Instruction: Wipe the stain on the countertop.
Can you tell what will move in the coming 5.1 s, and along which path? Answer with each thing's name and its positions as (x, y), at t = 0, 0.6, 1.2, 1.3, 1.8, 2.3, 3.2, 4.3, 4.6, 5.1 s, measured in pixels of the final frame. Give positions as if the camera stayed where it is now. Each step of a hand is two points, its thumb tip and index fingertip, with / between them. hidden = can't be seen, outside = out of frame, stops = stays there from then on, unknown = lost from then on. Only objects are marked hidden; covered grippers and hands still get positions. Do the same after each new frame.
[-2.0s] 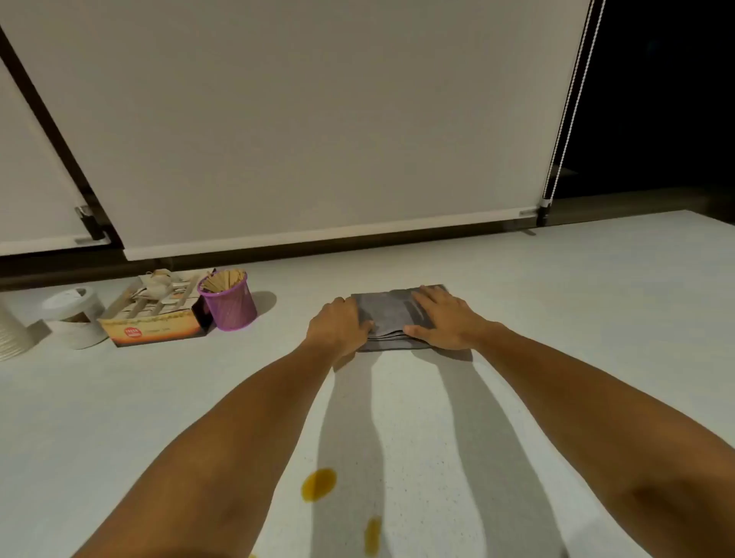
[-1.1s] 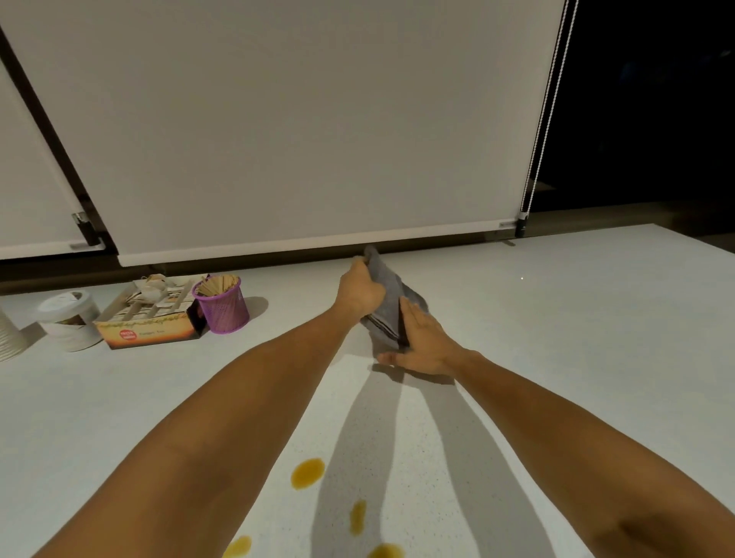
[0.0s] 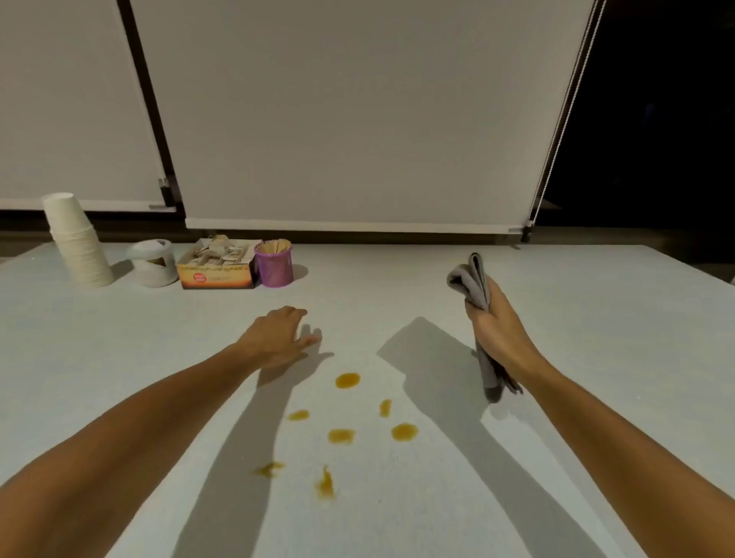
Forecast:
gray folded rag: (486, 326) (447, 378) (392, 320) (382, 314) (362, 341) (425, 442) (349, 365) (312, 386) (343, 469) (286, 530)
left hand: (318, 336)/(304, 312) (243, 348)/(228, 338) (246, 347)/(228, 332) (246, 347)/(228, 331) (245, 347)/(228, 330) (245, 349)/(227, 334) (247, 346)/(228, 332) (235, 353)/(227, 331) stops
right hand: (466, 297)/(462, 277) (419, 396)/(421, 345) (358, 320)/(376, 298) (351, 315)/(362, 294) (341, 348)/(334, 323) (405, 467)/(387, 410) (309, 368)/(320, 339) (289, 408)/(280, 367) (317, 505)/(300, 443) outside/(227, 516)

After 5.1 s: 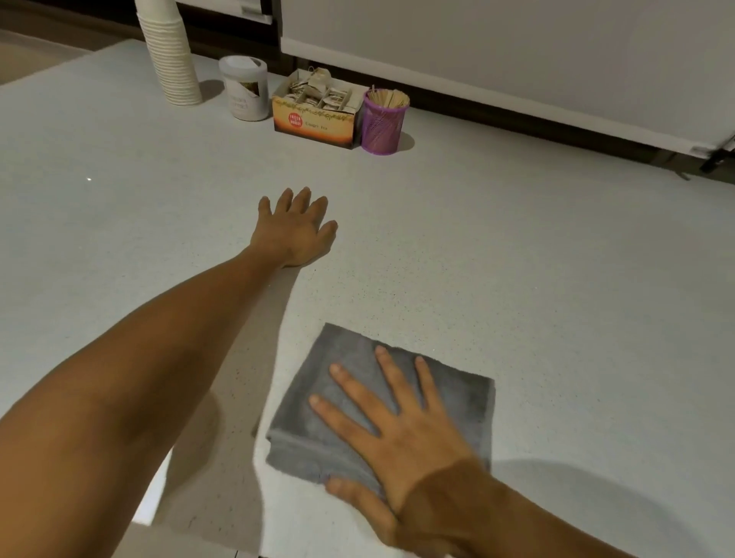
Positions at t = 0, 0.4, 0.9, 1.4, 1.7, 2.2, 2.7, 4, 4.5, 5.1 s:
gray folded rag: (382, 422) (398, 286) (396, 192) (498, 231) (566, 307) (545, 453) (437, 343) (398, 265) (451, 418) (514, 441)
left hand: (332, 222)/(321, 197) (327, 222)/(319, 197) (328, 219)/(319, 196) (328, 221)/(321, 197) (327, 223)/(320, 200) (329, 220)/(321, 197) (328, 221)/(319, 198) (322, 221)/(318, 199) (325, 227)/(317, 212) (328, 234)/(316, 210)
right hand: (330, 471)/(323, 388) (350, 286)/(358, 243) (356, 194)/(363, 167) (474, 229)/(482, 205) (527, 296)/(540, 264) (484, 490)/(478, 406) (392, 370)/(390, 306) (353, 279)/(359, 238) (406, 451)/(402, 377) (470, 471)/(457, 391)

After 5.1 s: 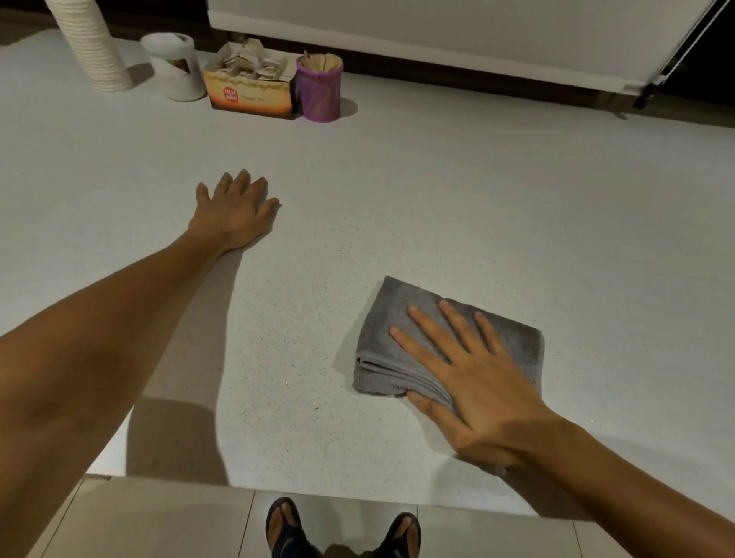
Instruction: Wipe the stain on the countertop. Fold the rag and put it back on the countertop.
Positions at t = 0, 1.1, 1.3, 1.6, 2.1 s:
gray folded rag: (449, 359) (422, 216) (423, 235) (423, 234) (459, 165)
left hand: (272, 201)/(260, 181) (363, 187)/(353, 177) (383, 192)/(367, 198) (408, 192)/(391, 187) (489, 95)/(484, 75)
right hand: (411, 390)/(398, 325) (395, 237)/(386, 198) (400, 258)/(392, 210) (418, 223)/(437, 171) (487, 177)/(518, 174)

